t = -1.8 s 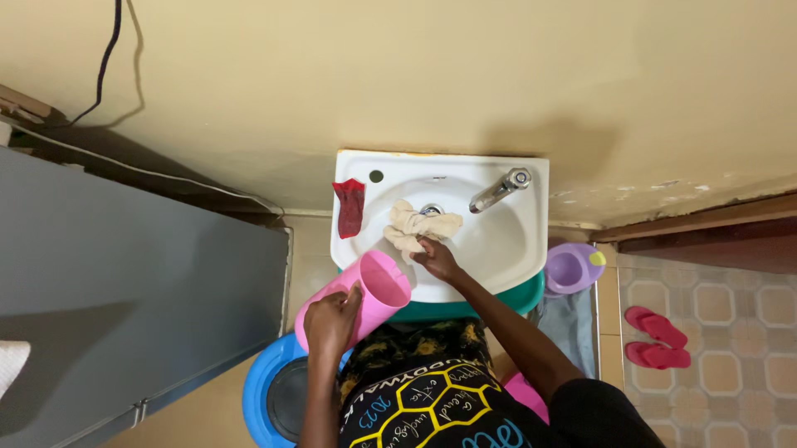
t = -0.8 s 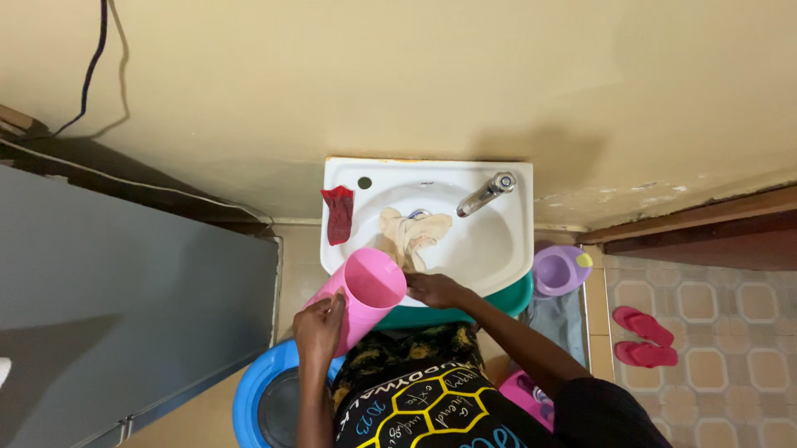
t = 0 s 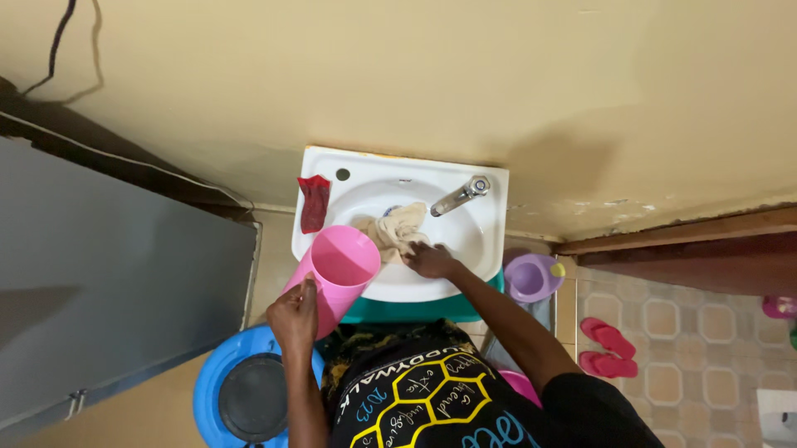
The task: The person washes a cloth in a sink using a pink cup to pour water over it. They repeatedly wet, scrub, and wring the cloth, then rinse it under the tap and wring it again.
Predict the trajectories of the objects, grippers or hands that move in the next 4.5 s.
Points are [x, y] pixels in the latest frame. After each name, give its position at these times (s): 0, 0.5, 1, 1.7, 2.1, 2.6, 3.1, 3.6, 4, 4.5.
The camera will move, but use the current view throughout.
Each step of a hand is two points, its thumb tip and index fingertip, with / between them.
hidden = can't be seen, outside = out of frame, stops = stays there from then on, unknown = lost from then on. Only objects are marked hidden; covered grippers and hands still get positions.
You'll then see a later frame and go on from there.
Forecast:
beige cloth: [395, 231] [389, 220] [394, 229] [403, 237] [407, 236] [405, 237] [398, 234] [398, 224] [397, 220] [390, 215]
left hand: [309, 277]/[312, 286] [313, 271]/[316, 286] [311, 270]/[313, 285] [313, 271]/[315, 290] [320, 271]/[320, 288] [319, 271]/[321, 284] [315, 270]/[315, 297] [314, 271]/[312, 295] [309, 273]/[310, 297] [304, 273]/[303, 302]
right hand: [409, 265]/[404, 255] [400, 250]/[394, 237] [411, 265]/[419, 263] [431, 258]/[447, 258] [428, 270]/[451, 267] [410, 269]/[418, 245] [397, 265]/[401, 259] [392, 253]/[395, 264] [382, 250]/[384, 260] [384, 254]/[382, 252]

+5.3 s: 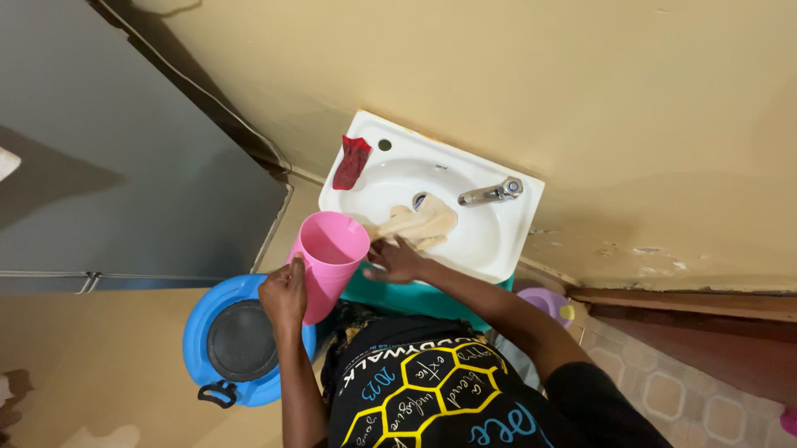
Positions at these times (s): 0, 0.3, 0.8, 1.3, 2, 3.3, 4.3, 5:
pink plastic jug: [327, 261] [323, 263] [332, 263] [324, 251] [325, 240] [325, 239] [343, 248] [352, 250]
beige cloth: [420, 224] [413, 219] [425, 224] [425, 226] [427, 225] [440, 216] [423, 208] [436, 243]
left hand: [298, 255]/[296, 284] [295, 258]/[298, 272] [311, 253]/[313, 267] [321, 235]/[312, 262] [315, 227]/[305, 254] [300, 234]/[295, 260] [322, 240]/[319, 254] [328, 243]/[321, 265]
right hand: [368, 276]/[367, 256] [363, 231]/[361, 220] [369, 239]/[364, 229] [370, 222]/[371, 211] [364, 228]/[376, 207] [460, 195]/[489, 206] [382, 218]/[395, 202] [434, 267]/[446, 270]

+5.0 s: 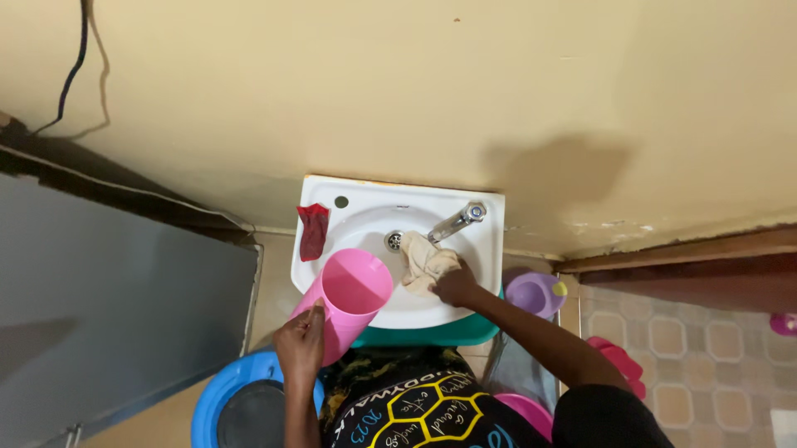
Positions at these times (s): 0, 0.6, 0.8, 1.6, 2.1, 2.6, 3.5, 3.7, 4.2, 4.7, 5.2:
pink plastic jug: [345, 301] [350, 301] [355, 300] [359, 298] [358, 295] [354, 293] [392, 278] [397, 262] [398, 243] stops
beige cloth: [425, 263] [406, 246] [410, 249] [417, 245] [426, 260] [420, 246] [435, 224] [437, 219] [414, 249] stops
left hand: [319, 303]/[319, 325] [325, 303]/[326, 316] [328, 301]/[326, 329] [332, 297]/[332, 320] [330, 295]/[333, 304] [327, 295]/[329, 314] [374, 259]/[359, 290] [386, 237]/[366, 273] [396, 208]/[381, 240] [402, 204]/[379, 237] [405, 204]/[381, 237]
right hand: [429, 288]/[441, 286] [436, 273]/[436, 263] [451, 280]/[453, 276] [441, 240]/[458, 213] [449, 287]/[454, 268] [447, 266]/[451, 243] [439, 222]/[446, 213] [436, 220]/[445, 217] [438, 221]/[444, 219] [437, 227]/[445, 220] [438, 229]/[445, 224]

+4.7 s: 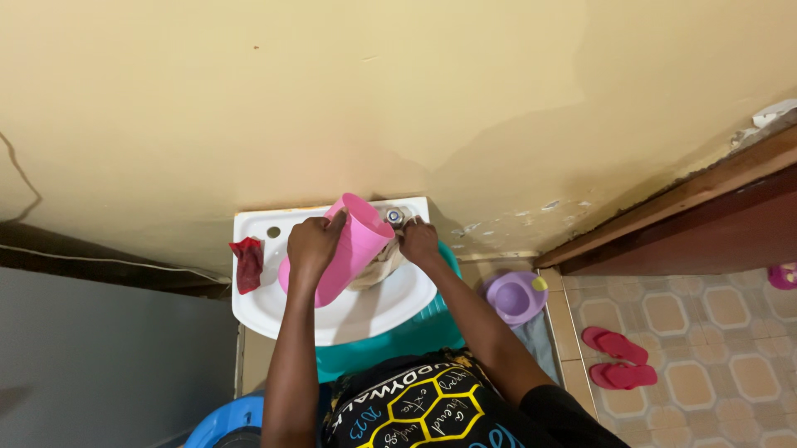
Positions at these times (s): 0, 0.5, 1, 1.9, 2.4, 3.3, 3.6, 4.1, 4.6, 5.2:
pink plastic jug: [346, 246] [345, 247] [341, 258] [315, 285] [310, 288] [309, 288] [305, 290] stops
left hand: [344, 211]/[329, 246] [346, 211]/[330, 245] [329, 227]/[319, 262] [287, 277]/[293, 297] [280, 286]/[286, 300] [280, 288]/[289, 308] [277, 291]/[282, 299] [278, 291]/[283, 300] [283, 288]/[288, 302] [277, 290]/[283, 299]
right hand: [399, 238]/[406, 230] [400, 240]/[406, 234] [400, 244]/[403, 228] [414, 269]/[414, 249] [422, 267]/[420, 244] [363, 301]/[357, 284] [398, 265]/[393, 251] [394, 263]/[393, 254] [394, 265]/[395, 266] [400, 245]/[399, 245]

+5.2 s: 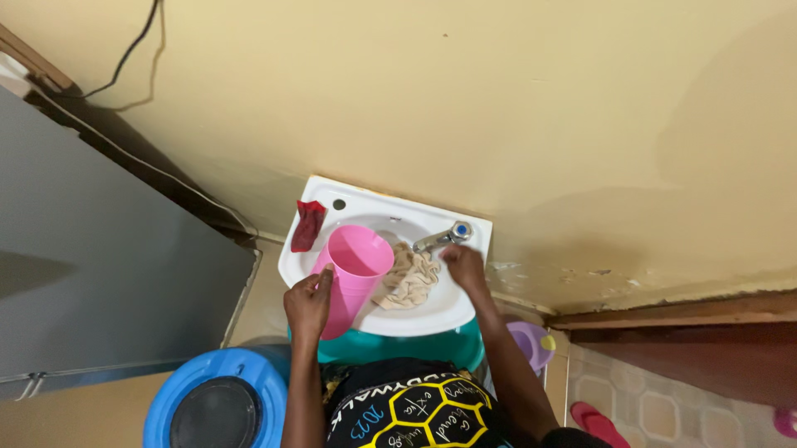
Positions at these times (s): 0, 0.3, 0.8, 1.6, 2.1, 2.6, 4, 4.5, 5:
pink plastic jug: [351, 276] [351, 277] [349, 279] [351, 278] [341, 285] [335, 289] [311, 293] [316, 294] [322, 292]
beige cloth: [408, 276] [408, 276] [408, 276] [408, 275] [404, 276] [415, 259] [416, 265] [416, 265] [404, 278]
left hand: [330, 268]/[329, 277] [329, 268]/[328, 279] [328, 269]/[328, 277] [327, 271]/[327, 278] [317, 278]/[316, 290] [310, 286]/[310, 298] [288, 293]/[292, 300] [292, 292]/[295, 299] [297, 290]/[299, 304]
right hand: [444, 256]/[443, 256] [458, 229]/[456, 229] [468, 222]/[467, 221] [395, 314]/[390, 309] [387, 313]/[382, 307] [386, 272]/[378, 260] [374, 302]/[367, 298] [421, 297]/[420, 299] [413, 258]/[424, 248]

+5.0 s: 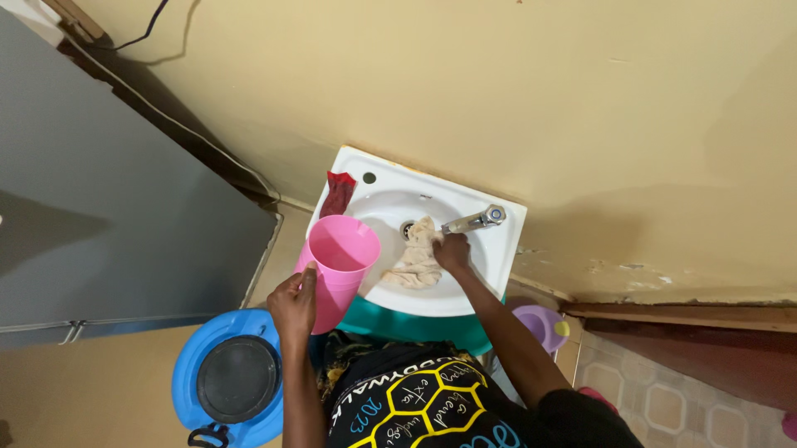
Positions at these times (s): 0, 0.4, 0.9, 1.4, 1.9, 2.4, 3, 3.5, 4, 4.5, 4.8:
beige cloth: [417, 259] [416, 263] [420, 266] [422, 263] [422, 263] [422, 263] [422, 263] [444, 256] [451, 254] stops
right hand: [428, 239]/[440, 230] [427, 263]/[426, 247] [422, 235]/[438, 231] [410, 246]/[411, 246] [412, 235]/[416, 236] [412, 228]/[412, 228] [421, 246]/[422, 245] [408, 279]/[400, 268] [416, 245]/[422, 241] [416, 244]/[413, 242] [411, 240]/[408, 236]

